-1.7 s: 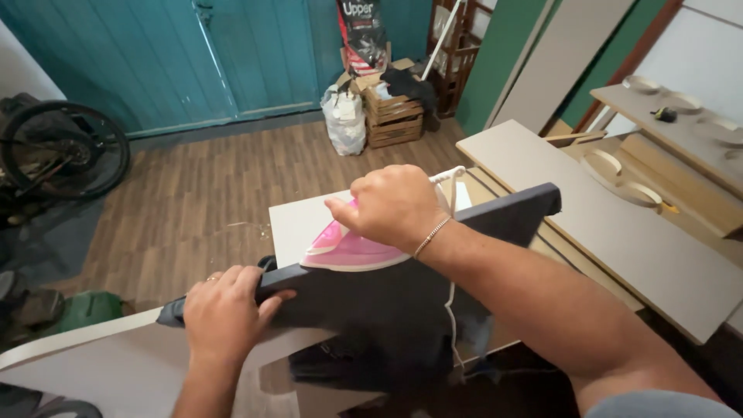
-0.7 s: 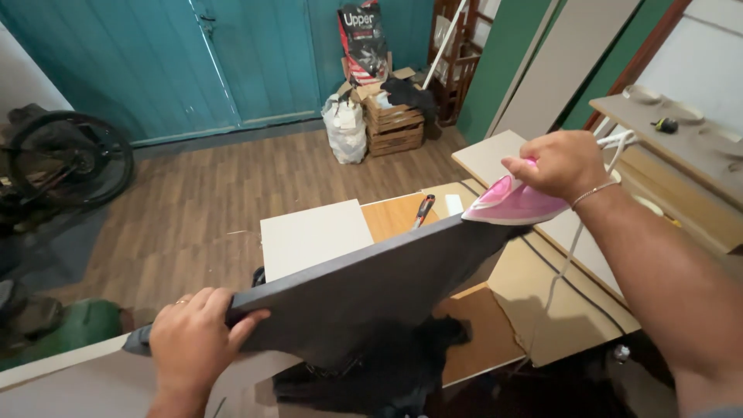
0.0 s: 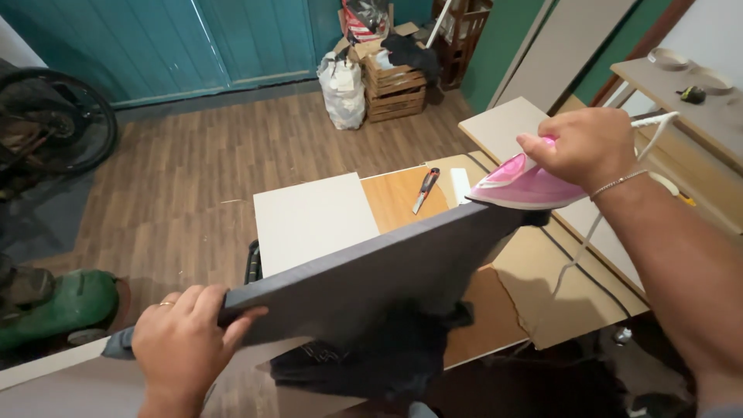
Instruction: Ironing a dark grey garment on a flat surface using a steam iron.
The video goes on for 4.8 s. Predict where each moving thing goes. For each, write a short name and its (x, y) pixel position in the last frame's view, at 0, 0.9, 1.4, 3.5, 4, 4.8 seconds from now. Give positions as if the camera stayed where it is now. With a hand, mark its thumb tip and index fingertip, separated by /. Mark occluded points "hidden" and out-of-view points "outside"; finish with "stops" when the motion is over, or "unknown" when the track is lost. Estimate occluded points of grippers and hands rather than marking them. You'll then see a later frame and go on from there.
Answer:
pink and white steam iron: (529, 182) (466, 206) (407, 228) (582, 246) (591, 238) (577, 249)
dark grey garment: (348, 288) (344, 295) (341, 298) hidden hidden (394, 303)
long beige laminated board: (93, 389) (68, 396) (57, 401) hidden hidden hidden
right hand: (528, 134)/(560, 159) (463, 154)/(492, 167) (401, 174)/(436, 192) (619, 237)/(600, 243) (610, 247)/(627, 231) (466, 196)/(474, 175)

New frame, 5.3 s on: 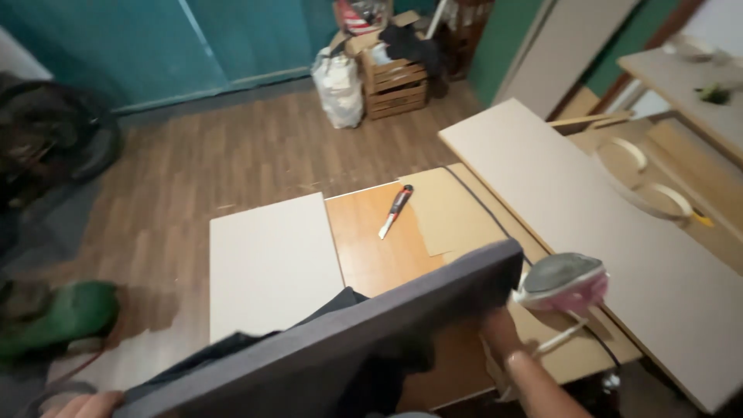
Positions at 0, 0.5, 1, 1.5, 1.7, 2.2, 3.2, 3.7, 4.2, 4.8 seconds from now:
dark grey garment: (331, 348) (336, 335) (326, 352) (304, 371) (285, 378) (293, 366) (260, 383) (158, 396) outside outside
long beige laminated board: hidden hidden hidden (470, 302) (449, 314) (451, 302) (453, 285) (394, 298) (348, 314) (315, 349)
small white rectangular block: (463, 264) (496, 340) (496, 340) (496, 340) (496, 340) (496, 340) (496, 340) (496, 340) (496, 340) (486, 324)
left hand: (131, 406)/(130, 398) (170, 385)/(144, 387) outside/(135, 415) outside outside (57, 417)/outside outside outside outside (187, 381)/(152, 391)
right hand: (490, 322)/(486, 326) (515, 292)/(495, 288) (572, 225)/(550, 219) (542, 219)/(545, 232) (503, 231)/(497, 225) (519, 260)/(519, 225) (497, 245)/(494, 239) (501, 243)/(501, 243) (493, 245)/(493, 238) (483, 335)/(496, 331)

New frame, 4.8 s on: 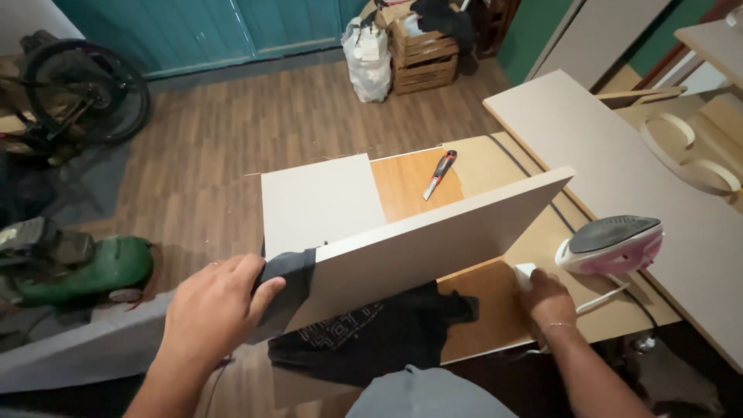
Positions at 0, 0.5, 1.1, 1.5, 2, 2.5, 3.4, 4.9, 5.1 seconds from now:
dark grey garment: (128, 343) (121, 358) (90, 390) (81, 400) (39, 396) (39, 389) (209, 304) (21, 391) (28, 385)
long beige laminated board: (389, 267) (384, 270) (346, 290) (345, 276) (292, 298) (257, 315) (331, 289) (249, 310) (376, 263)
small white rectangular block: (526, 276) (512, 221) (471, 207) (447, 215) (389, 229) (262, 275) (439, 221) (299, 265) (232, 293)
left hand: (279, 283)/(249, 290) (283, 287)/(251, 293) (304, 296)/(276, 279) (225, 291)/(228, 280) (182, 295)/(159, 315) (183, 297)/(163, 314) (219, 320)/(162, 336) (212, 313)/(147, 332) (220, 309)/(155, 326)
right hand: (524, 285)/(535, 284) (533, 245)/(507, 206) (471, 234)/(466, 193) (444, 243)/(447, 201) (388, 262)/(404, 218) (279, 305)/(281, 258) (438, 252)/(441, 210) (300, 301)/(319, 255) (241, 329)/(249, 278)

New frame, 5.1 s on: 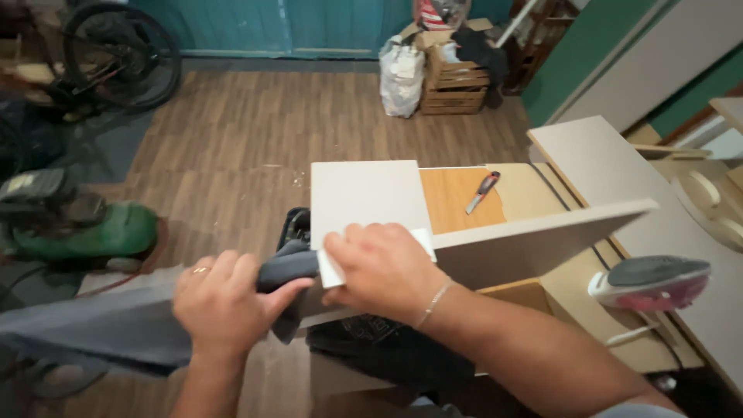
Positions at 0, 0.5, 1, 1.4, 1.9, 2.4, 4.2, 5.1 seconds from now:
dark grey garment: (134, 325) (290, 279) (261, 289) (267, 282) (148, 320) (119, 339) (246, 262) (118, 339)
long beige laminated board: (476, 258) (383, 288) (391, 292) (393, 285) (376, 279) (335, 293) (384, 274) (329, 294)
small white rectangular block: (334, 266) (514, 216) (643, 198) (643, 200) (532, 213) (367, 252) (646, 172) (352, 262)
left hand: (313, 280)/(248, 288) (298, 306)/(241, 315) (268, 322)/(211, 312) (275, 318)/(216, 316) (307, 286)/(241, 299) (300, 280)/(238, 288) (256, 286)/(202, 283) (306, 277)/(239, 286)
right hand: (324, 305)/(343, 255) (453, 283)/(472, 240) (585, 248)/(596, 218) (596, 243)/(604, 216) (517, 245)/(524, 223) (396, 264)/(383, 227) (584, 222)/(587, 193) (362, 284)/(374, 239)

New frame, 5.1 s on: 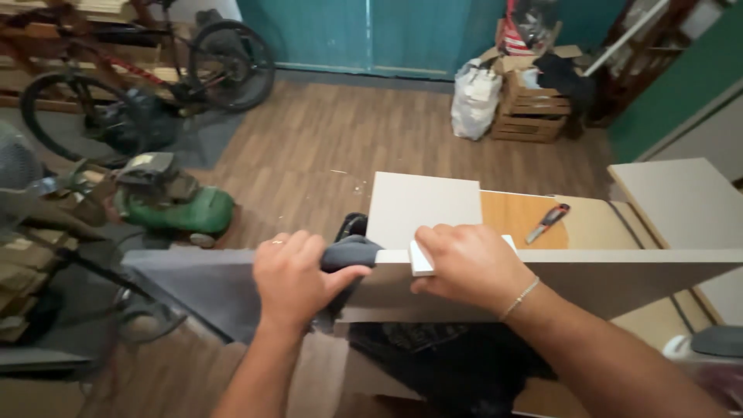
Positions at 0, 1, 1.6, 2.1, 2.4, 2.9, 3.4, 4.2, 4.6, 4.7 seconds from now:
dark grey garment: (221, 288) (343, 262) (331, 278) (222, 318) (226, 324) (286, 311) (289, 331) (352, 316) (355, 310) (361, 312)
long beige laminated board: (389, 290) (439, 291) (454, 296) (451, 301) (452, 313) (437, 304) (444, 305) (485, 288) (507, 294) (507, 295)
small white rectangular block: (423, 258) (599, 253) (718, 271) outside (609, 388) (632, 400) stops
left hand: (371, 271)/(314, 267) (352, 284)/(302, 282) (354, 279)/(304, 274) (358, 285)/(307, 284) (356, 292)/(308, 281) (303, 285)/(271, 267) (306, 290)/(260, 287) (377, 291)/(327, 291) (397, 290)/(346, 284) (395, 293)/(347, 282)
right hand: (418, 289)/(436, 250) (546, 300)/(572, 262) (661, 304)/(679, 272) outside (583, 391)/(591, 355) (600, 350)/(615, 332) (662, 306)/(645, 289) (735, 255)/(707, 237) outside outside/(742, 267)

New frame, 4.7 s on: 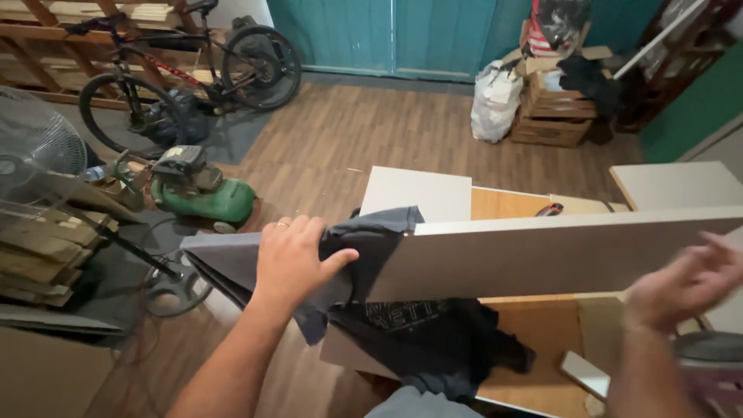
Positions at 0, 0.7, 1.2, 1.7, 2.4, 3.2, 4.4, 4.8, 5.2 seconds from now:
dark grey garment: (325, 267) (333, 248) (337, 251) (330, 253) (347, 261) (341, 266) (321, 265) stops
long beige laminated board: (459, 259) (441, 249) (462, 266) (460, 262) (458, 274) (473, 270) stops
left hand: (356, 252)/(315, 241) (356, 256)/(325, 221) (348, 237)/(324, 217) (319, 235)/(317, 220) (316, 239)/(314, 224) (315, 238)/(313, 222) (178, 260)/(181, 260) (176, 239)/(185, 224) (204, 250)/(202, 242)
right hand: (704, 247)/(696, 241) (458, 186)/(450, 180) (432, 241)/(425, 210) (472, 225)/(465, 225) (486, 229)/(489, 233) (490, 212)/(496, 205) (439, 234)/(445, 229) stops

